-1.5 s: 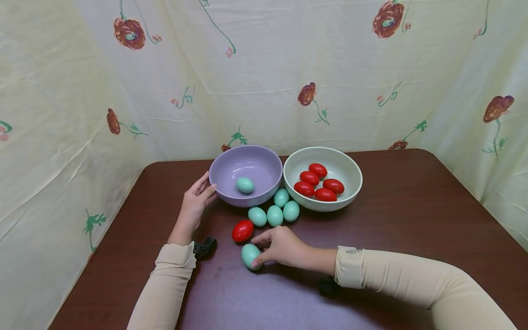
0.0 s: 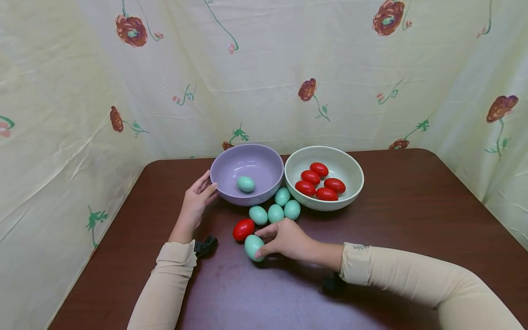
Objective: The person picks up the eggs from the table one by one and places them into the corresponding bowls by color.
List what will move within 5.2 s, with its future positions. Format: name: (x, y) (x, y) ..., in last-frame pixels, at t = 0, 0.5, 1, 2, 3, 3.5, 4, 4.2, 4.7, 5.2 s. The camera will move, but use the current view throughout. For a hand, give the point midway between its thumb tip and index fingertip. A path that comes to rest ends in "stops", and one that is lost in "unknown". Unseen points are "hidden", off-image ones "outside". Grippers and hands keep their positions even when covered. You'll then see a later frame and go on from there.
mint green egg: (254, 247) (257, 239) (258, 227) (267, 203) (263, 171) (257, 159) (249, 160) (249, 158) (246, 160) (247, 164)
right hand: (252, 247) (254, 238) (256, 226) (264, 200) (260, 169) (256, 158) (248, 157) (248, 157) (245, 158) (247, 162)

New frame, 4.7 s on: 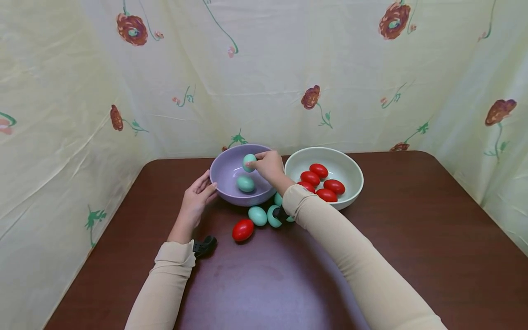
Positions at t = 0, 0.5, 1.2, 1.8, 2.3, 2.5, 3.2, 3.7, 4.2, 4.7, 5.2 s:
mint green egg: (250, 162) (251, 166) (249, 173) (250, 177) (251, 178) (249, 177) (255, 178) stops
right hand: (248, 160) (250, 164) (245, 172) (248, 176) (249, 176) (249, 175) (247, 164) (243, 178) (245, 198) (244, 211) (244, 222)

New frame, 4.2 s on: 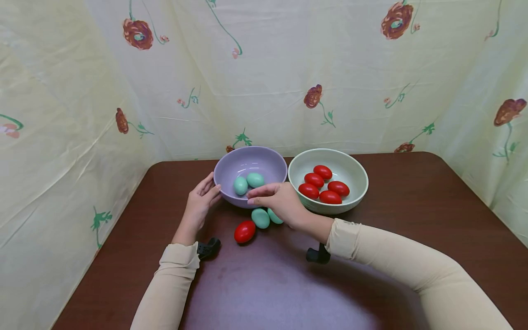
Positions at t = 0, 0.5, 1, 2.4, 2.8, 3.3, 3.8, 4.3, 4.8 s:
red egg: (245, 232) (245, 232) (245, 232) (239, 235) (239, 235) (238, 236) (241, 229) (250, 218) (264, 202)
right hand: (245, 198) (244, 211) (244, 222) (235, 229) (233, 234) (234, 237) (237, 227) (248, 216) (264, 200)

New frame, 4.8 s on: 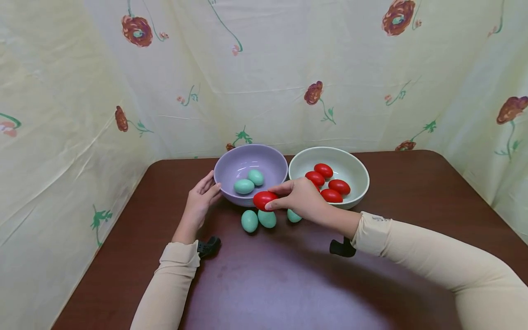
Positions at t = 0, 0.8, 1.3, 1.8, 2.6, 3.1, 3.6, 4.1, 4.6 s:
red egg: (265, 201) (299, 172) (305, 164) (306, 162) (303, 166) (301, 172) (302, 175) (303, 177) (302, 180)
right hand: (264, 198) (299, 168) (305, 161) (306, 159) (302, 162) (300, 170) (301, 174) stops

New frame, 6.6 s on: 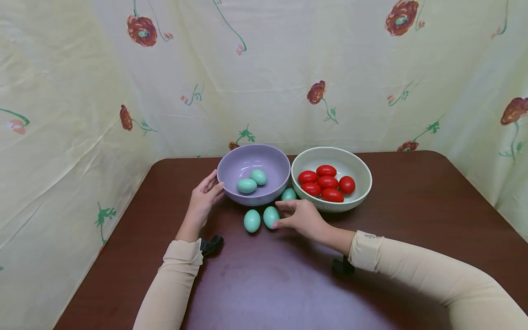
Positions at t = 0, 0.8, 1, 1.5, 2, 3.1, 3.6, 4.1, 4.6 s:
mint green egg: (271, 217) (271, 219) (270, 218) (271, 216) (271, 211) (263, 183) (263, 184) (264, 177) (259, 181)
right hand: (272, 215) (265, 218) (264, 218) (266, 214) (266, 209) (258, 180) (258, 181) (258, 174) (254, 178)

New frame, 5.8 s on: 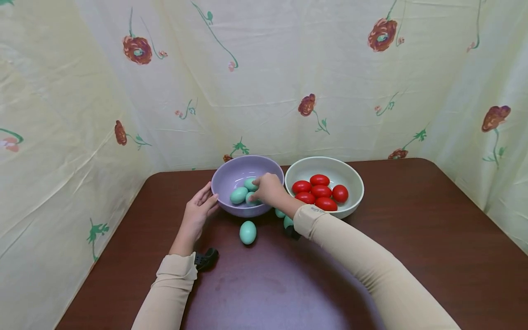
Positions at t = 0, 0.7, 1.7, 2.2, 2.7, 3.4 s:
right hand: (248, 192) (247, 199) (252, 221) (248, 226) (243, 230) (245, 233)

